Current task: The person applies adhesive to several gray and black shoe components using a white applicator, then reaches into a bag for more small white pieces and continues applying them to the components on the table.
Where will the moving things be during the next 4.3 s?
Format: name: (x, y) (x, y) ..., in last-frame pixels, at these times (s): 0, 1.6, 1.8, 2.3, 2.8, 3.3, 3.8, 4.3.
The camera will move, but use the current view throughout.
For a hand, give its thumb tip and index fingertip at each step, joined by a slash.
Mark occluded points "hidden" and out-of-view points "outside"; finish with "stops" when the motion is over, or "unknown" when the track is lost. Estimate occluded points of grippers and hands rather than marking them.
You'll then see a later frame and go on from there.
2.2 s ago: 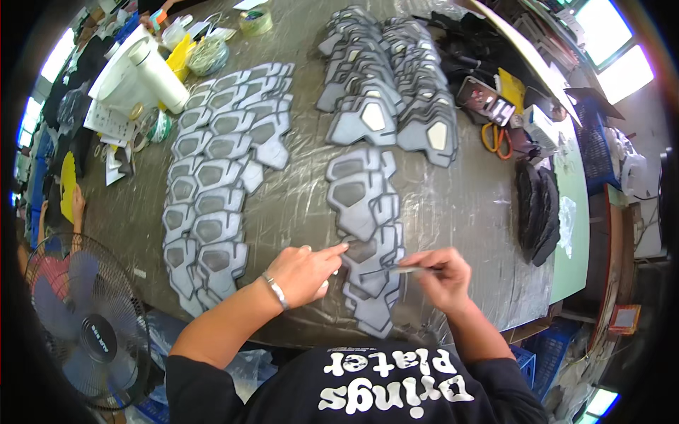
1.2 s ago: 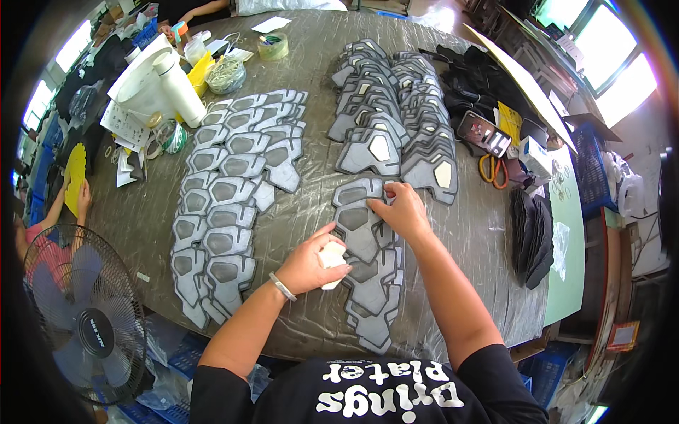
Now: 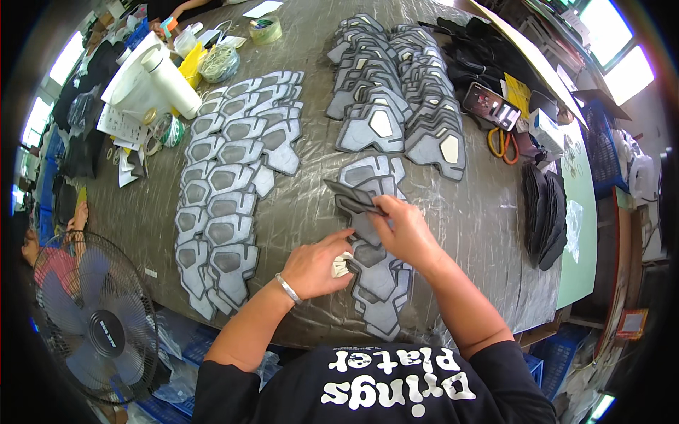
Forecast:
bunch of cream foam pads: (342, 265) (346, 264) (316, 265) (346, 295) (343, 283) (315, 275) (307, 286) (304, 304)
gray shoe panel: (359, 206) (432, 234) (398, 222) (440, 215) (422, 290) (397, 265) (382, 252) (376, 242)
gray shoe panel: (350, 191) (457, 209) (419, 193) (457, 199) (435, 257) (408, 230) (397, 223) (385, 213)
gray shoe panel: (375, 262) (375, 262) (375, 262) (375, 262) (380, 265) (346, 250) (337, 260) (330, 274)
left hand: (349, 277)/(347, 255) (351, 270)/(348, 250) (337, 274)/(329, 251) (353, 304)/(352, 284) (350, 283)/(343, 258) (328, 272)/(319, 251) (306, 279)/(302, 260) (300, 298)/(298, 283)
right hand: (377, 219)/(374, 202) (426, 249)/(424, 232) (400, 238)/(398, 230) (438, 230)/(429, 224) (421, 299)/(413, 290) (403, 274)/(393, 265) (389, 262)/(372, 252) (380, 253)/(358, 243)

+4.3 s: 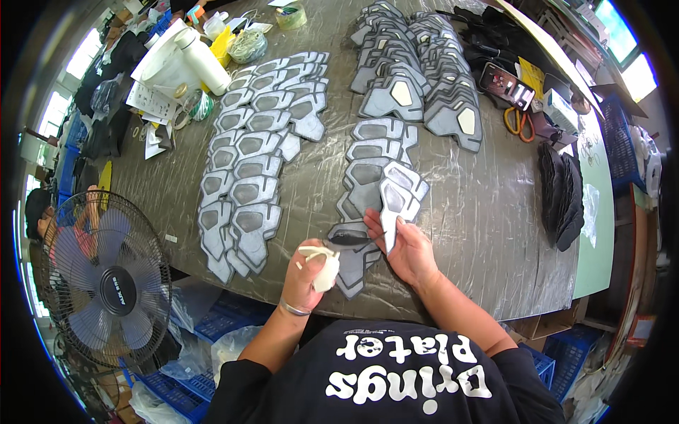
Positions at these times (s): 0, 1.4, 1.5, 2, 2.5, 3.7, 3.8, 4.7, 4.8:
bunch of cream foam pads: (321, 265) (355, 275) (334, 254) (330, 252) (324, 277) (327, 242) (326, 247) (408, 285) (412, 285)
gray shoe panel: (396, 205) (464, 262) (465, 269) (468, 256) (468, 256) (468, 256) (468, 256) (458, 261) (456, 260)
gray shoe panel: (405, 179) (467, 227) (472, 233) (466, 229) stops
gray shoe panel: (349, 234) (366, 237) (369, 244) (363, 247) (352, 255) (373, 249) (398, 244) (433, 196) (433, 196)
left hand: (318, 257)/(318, 244) (373, 270)/(360, 240) (349, 254)/(335, 226) (345, 252)/(336, 233) (343, 283)/(335, 266) (333, 229)/(335, 225) (336, 237)/(336, 227) (420, 296)/(421, 271) (424, 298)/(424, 273)
right hand: (400, 217)/(378, 208) (474, 270)/(470, 260) (472, 275)/(468, 269) (397, 226)/(394, 217) (372, 224)/(377, 209) (389, 268)/(389, 264) (407, 265)/(406, 262) (455, 288)/(476, 271) (455, 289)/(475, 276)

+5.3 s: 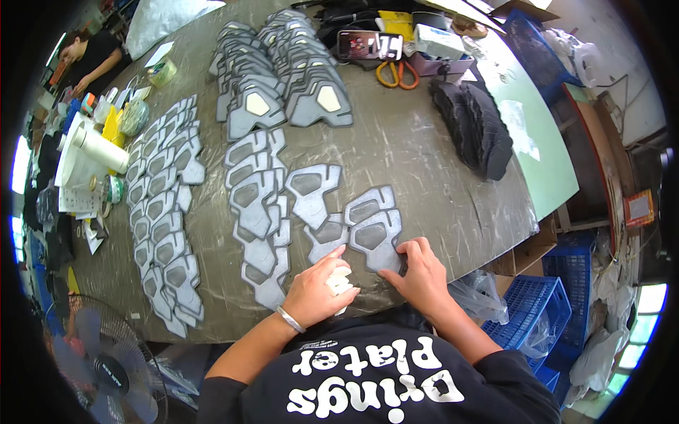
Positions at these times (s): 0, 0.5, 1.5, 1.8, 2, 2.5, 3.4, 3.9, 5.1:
bunch of cream foam pads: (339, 284) (345, 281) (332, 204) (328, 191) (317, 195) (326, 240) (350, 274) (355, 284) (350, 276)
gray shoe panel: (376, 240) (377, 211) (366, 239) (365, 236) (370, 238) (372, 246) stops
gray shoe panel: (369, 206) (364, 182) (355, 193) stops
cream pentagonal foam pad: hidden hidden hidden hidden hidden (361, 234) (378, 259) (364, 236) (356, 232)
left hand: (356, 294)/(345, 269) (359, 290)/(349, 265) (345, 209)/(336, 191) (341, 188)/(333, 182) (318, 181)/(323, 173) (333, 238)/(331, 217) (363, 279)/(364, 262) (370, 289)/(364, 270) (365, 283)/(358, 262)
right hand: (387, 271)/(404, 252) (393, 228)/(393, 214) (383, 254)/(389, 255) (374, 257)/(378, 249) (381, 252)/(384, 246) (376, 231)/(367, 231) (391, 250)/(391, 258) (379, 236)/(384, 241) (372, 235)/(388, 239)

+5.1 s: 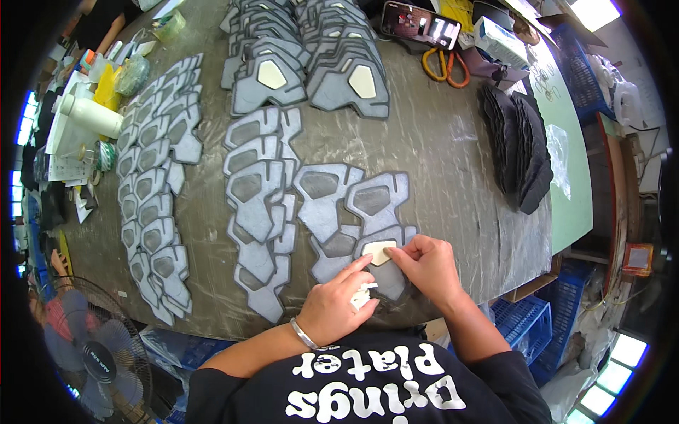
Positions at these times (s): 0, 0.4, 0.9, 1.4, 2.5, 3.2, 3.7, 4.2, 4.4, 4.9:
bunch of cream foam pads: (362, 296) (382, 289) (345, 296) (350, 276) (359, 274) (374, 277) (367, 265) (363, 264) (354, 266) (305, 281)
gray shoe panel: (386, 260) (401, 266) (408, 201) (367, 111) (367, 111) (367, 111) (367, 111) (367, 111) (367, 111) hidden
gray shoe panel: (378, 201) (378, 201) (378, 201) (378, 201) (378, 201) (378, 201) (378, 201) (386, 216) (400, 214) (374, 120)
cream pentagonal foam pad: (379, 252) (392, 262) (414, 194) (379, 103) (379, 103) (379, 103) (379, 103) (379, 103) (379, 103) hidden
cream pentagonal foam pad: hidden hidden hidden hidden (394, 248) (381, 212) (380, 209) (381, 208) (396, 206) (385, 110)
left hand: (376, 306)/(373, 283) (391, 302)/(392, 277) (363, 297)/(359, 273) (366, 280)/(356, 240) (378, 272)/(377, 261) (390, 281)/(385, 262) (384, 269)/(376, 251) (379, 264)/(372, 246) (370, 262)/(366, 241) (317, 274)/(312, 253)
right hand: (394, 253)/(409, 259) (404, 259)/(420, 232) (429, 202)/(429, 196) (387, 229)/(385, 222) (410, 244)/(415, 247) (397, 211)/(403, 218) (395, 211)/(405, 218) (390, 208)/(403, 181) (409, 201)/(408, 178) (387, 216)/(396, 188)

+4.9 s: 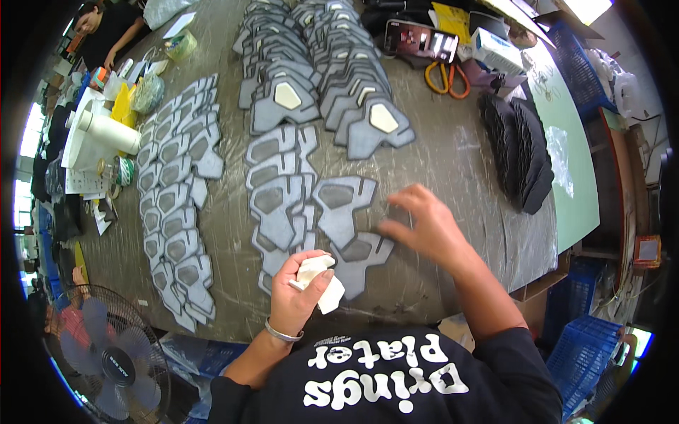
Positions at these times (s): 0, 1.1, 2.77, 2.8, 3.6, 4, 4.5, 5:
bunch of cream foam pads: (318, 280) (335, 267) (342, 309) (342, 309) (350, 308) (354, 305) (343, 252) (345, 271)
gray shoe panel: (359, 258) (359, 258) (359, 258) (359, 258) (359, 258) (364, 277) (393, 170) (376, 133)
cream pentagonal foam pad: hidden (356, 264) (369, 272) (369, 272) (367, 272) (371, 270) (407, 163) (386, 125)
left hand: (329, 272)/(324, 254) (345, 270)/(333, 244) (350, 315)/(355, 294) (350, 316)/(355, 294) (354, 317)/(361, 295) (357, 314)/(364, 292) (347, 264)/(348, 241) (351, 281)/(351, 259)
right hand: (392, 216)/(399, 190) (366, 273)/(359, 257) (386, 274)/(390, 280) (386, 274)/(390, 280) (382, 274)/(391, 282) (383, 277)/(398, 263) (419, 173)/(419, 162) (380, 207)/(387, 186)

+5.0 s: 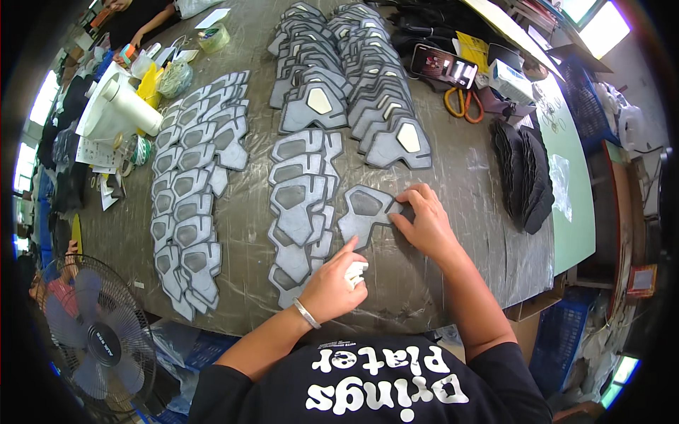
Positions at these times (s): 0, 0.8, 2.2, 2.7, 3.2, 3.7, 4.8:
bunch of cream foam pads: (355, 273) (348, 267) (352, 290) (354, 292) (358, 292) (338, 285) (262, 214)
gray shoe panel: (367, 211) (373, 254) (373, 254) (373, 254) (373, 254) (367, 258) (406, 153)
cream pentagonal foam pad: hidden hidden (371, 249) (372, 247) (371, 248) (366, 249) (418, 146)
left hand: (360, 283)/(363, 262) (352, 264)/(347, 239) (364, 294)/(361, 277) (365, 297)/(364, 280) (366, 297)/(364, 281) (349, 293)/(348, 277) (270, 215)/(270, 205)
right hand: (394, 215)/(402, 197) (382, 278)/(386, 257) (385, 256)/(390, 265) (386, 256)/(391, 265) (384, 257)/(393, 264) (360, 260)/(374, 235) (319, 143)/(326, 127)

